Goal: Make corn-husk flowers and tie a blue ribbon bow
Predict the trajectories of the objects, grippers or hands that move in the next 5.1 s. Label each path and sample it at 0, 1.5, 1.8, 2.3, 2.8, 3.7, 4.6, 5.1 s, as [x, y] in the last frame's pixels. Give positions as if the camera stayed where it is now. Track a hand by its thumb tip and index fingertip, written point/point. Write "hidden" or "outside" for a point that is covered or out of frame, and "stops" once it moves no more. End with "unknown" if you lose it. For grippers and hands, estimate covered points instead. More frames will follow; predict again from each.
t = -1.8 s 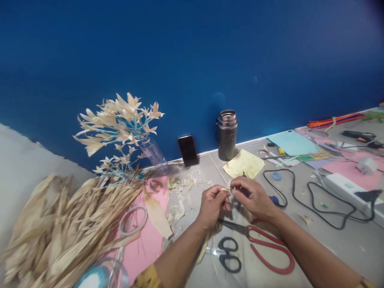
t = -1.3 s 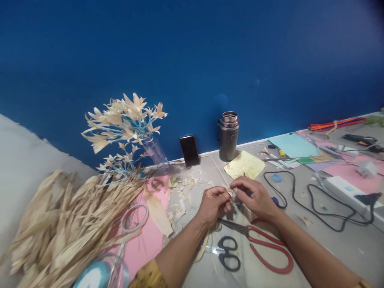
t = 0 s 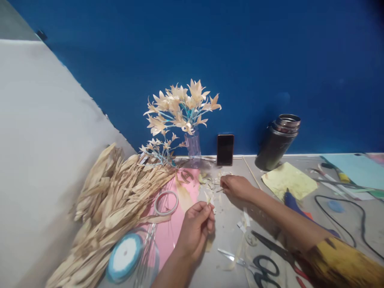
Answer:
small corn-husk flower: [209, 198] [263, 216] [264, 213] [238, 188] [236, 191] [278, 212] [269, 181] [274, 179]
blue hot glue gun: [293, 205] [293, 205] [293, 205] [293, 205] [293, 205] [293, 205] [294, 210] [320, 203]
small corn-husk petal: [220, 190] [272, 220] [269, 217] [266, 204] [267, 205] [280, 211] hidden hidden
left hand: [212, 206]/[211, 212] [263, 211]/[257, 214] [260, 209]/[257, 215] [244, 194]/[242, 201] [238, 192]/[238, 196] [282, 205]/[272, 211] [273, 177]/[265, 182] [279, 177]/[269, 182]
right hand: [226, 189]/[222, 190] [276, 226]/[268, 226] [270, 218]/[269, 227] [273, 207]/[269, 212] [274, 208]/[271, 213] [280, 210]/[279, 218] [307, 222]/[299, 212] [323, 214]/[305, 213]

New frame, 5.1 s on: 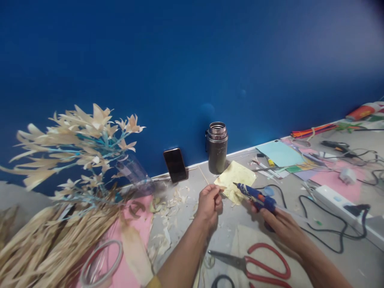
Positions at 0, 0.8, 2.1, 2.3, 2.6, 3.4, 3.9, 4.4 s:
small corn-husk flower: [221, 187] [222, 190] [222, 190] [221, 190] [222, 190] [245, 228] [244, 248] [238, 259]
blue hot glue gun: [258, 198] [251, 204] [249, 203] [252, 203] [251, 205] [242, 237] stops
left hand: [223, 185]/[219, 191] [224, 185]/[221, 192] [224, 187]/[220, 192] [223, 187]/[220, 192] [223, 188]/[218, 191] [244, 233]/[245, 232] [244, 253]/[243, 251] [226, 243]/[230, 250]
right hand: [260, 209]/[251, 210] [255, 217]/[245, 211] [255, 216]/[243, 208] [255, 217]/[245, 209] [250, 212]/[246, 211] [245, 227]/[243, 227] [242, 244]/[244, 246] [242, 226]/[245, 232]

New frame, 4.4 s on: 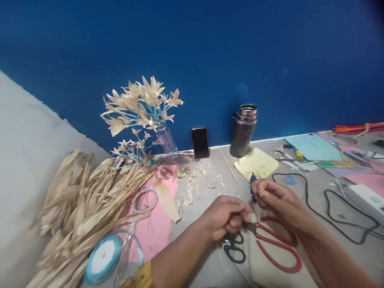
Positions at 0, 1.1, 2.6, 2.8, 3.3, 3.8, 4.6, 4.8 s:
small corn-husk flower: [251, 216] [218, 178] [226, 191] stops
left hand: [242, 204]/[245, 209] [219, 185]/[214, 182] [225, 192]/[223, 190] [225, 189]/[224, 191] [227, 191]/[225, 192] [227, 189]/[223, 191] stops
right hand: [259, 191]/[261, 198] [240, 180]/[239, 183] [232, 193]/[231, 197] [232, 194]/[232, 198] [232, 193]/[230, 196] [235, 187]/[231, 188] [234, 193]/[231, 185] [233, 194]/[232, 191]

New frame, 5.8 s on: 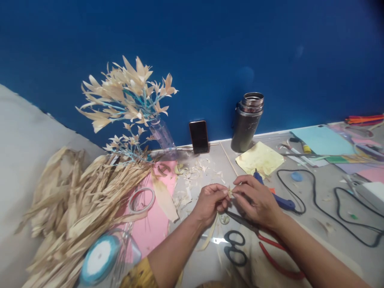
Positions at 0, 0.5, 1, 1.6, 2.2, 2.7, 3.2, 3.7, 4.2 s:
small corn-husk flower: [230, 193] [225, 190] [229, 191] [231, 190] [226, 191] [221, 187] stops
left hand: [230, 191]/[227, 194] [228, 192]/[222, 192] [229, 191]/[224, 193] [231, 192]/[229, 193] [230, 190]/[226, 198] [223, 188]/[219, 186] [226, 192]/[223, 191] [224, 191]/[219, 190] [224, 191]/[220, 188]
right hand: [237, 193]/[234, 194] [239, 190]/[235, 187] [237, 193]/[237, 189] [239, 190]/[236, 191] [243, 185]/[237, 183] [238, 187]/[240, 196] [240, 190]/[240, 198] [234, 192]/[234, 198] [233, 195]/[233, 198]

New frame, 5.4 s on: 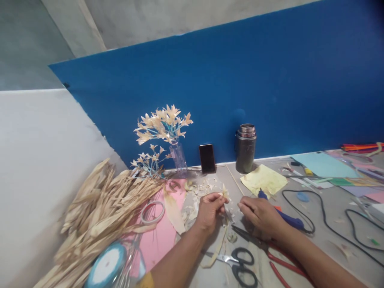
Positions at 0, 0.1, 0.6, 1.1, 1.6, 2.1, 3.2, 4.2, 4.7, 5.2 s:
small corn-husk flower: [226, 194] [225, 193] [227, 195] [235, 202] [225, 198] [201, 187] [196, 185] [194, 184] [193, 183] [209, 188]
left hand: [228, 197]/[225, 202] [227, 196]/[225, 201] [226, 196]/[226, 200] [236, 203]/[233, 205] [225, 202]/[223, 202] [205, 188]/[202, 194] [200, 186]/[199, 193] [197, 185]/[196, 192] [198, 185]/[196, 192] [213, 192]/[210, 197]
right hand: [239, 204]/[246, 215] [239, 204]/[244, 216] [238, 208]/[237, 213] [239, 205]/[238, 211] [239, 206]/[238, 212] [234, 190]/[235, 194] [214, 186]/[215, 182] [218, 181]/[219, 177] [214, 179]/[215, 177] [224, 196]/[214, 187]

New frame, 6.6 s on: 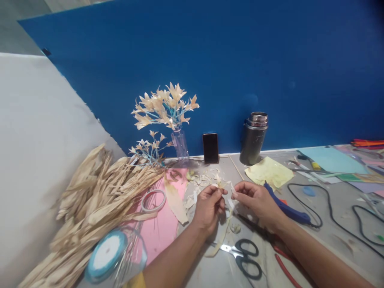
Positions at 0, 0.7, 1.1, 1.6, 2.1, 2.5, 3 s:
small corn-husk flower: [219, 182] [224, 174] [249, 164] [250, 165] [254, 164] stops
blue hot glue gun: [283, 206] [283, 206] [276, 200] [295, 188] [286, 184] stops
left hand: [224, 189]/[219, 193] [230, 178]/[224, 181] [255, 162]/[248, 167] [252, 166]/[248, 169] [257, 166]/[254, 169] stops
right hand: [231, 194]/[233, 194] [263, 194]/[263, 196] [284, 209]/[279, 201] [295, 197]/[286, 193] [289, 191]/[280, 200] [288, 197]/[277, 199] [289, 196]/[277, 198]

